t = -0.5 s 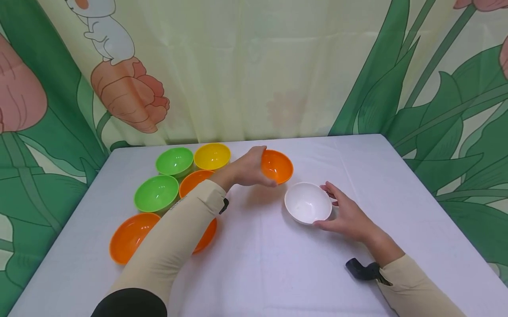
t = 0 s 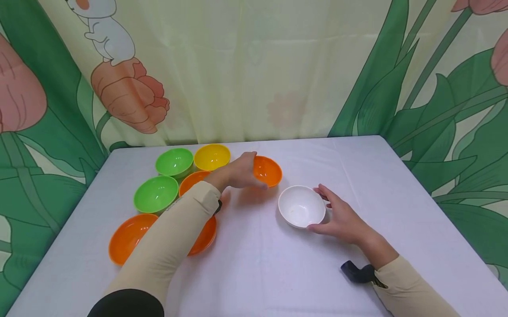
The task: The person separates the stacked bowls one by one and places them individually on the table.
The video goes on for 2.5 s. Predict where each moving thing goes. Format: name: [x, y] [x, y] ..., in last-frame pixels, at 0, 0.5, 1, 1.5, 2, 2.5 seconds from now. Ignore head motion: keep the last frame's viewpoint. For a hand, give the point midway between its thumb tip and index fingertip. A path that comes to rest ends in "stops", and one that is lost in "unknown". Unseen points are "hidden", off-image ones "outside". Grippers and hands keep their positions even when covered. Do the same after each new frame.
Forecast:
small orange bowl: [264, 173] [257, 177] [253, 178] [250, 177] [245, 176] [244, 176]
white bowl: [302, 207] [297, 208] [291, 209] [277, 212] [263, 216] [251, 220]
left hand: [265, 169] [260, 174] [255, 180] [250, 181] [246, 179] [244, 180]
right hand: [316, 207] [311, 207] [305, 208] [291, 211] [276, 214] [265, 217]

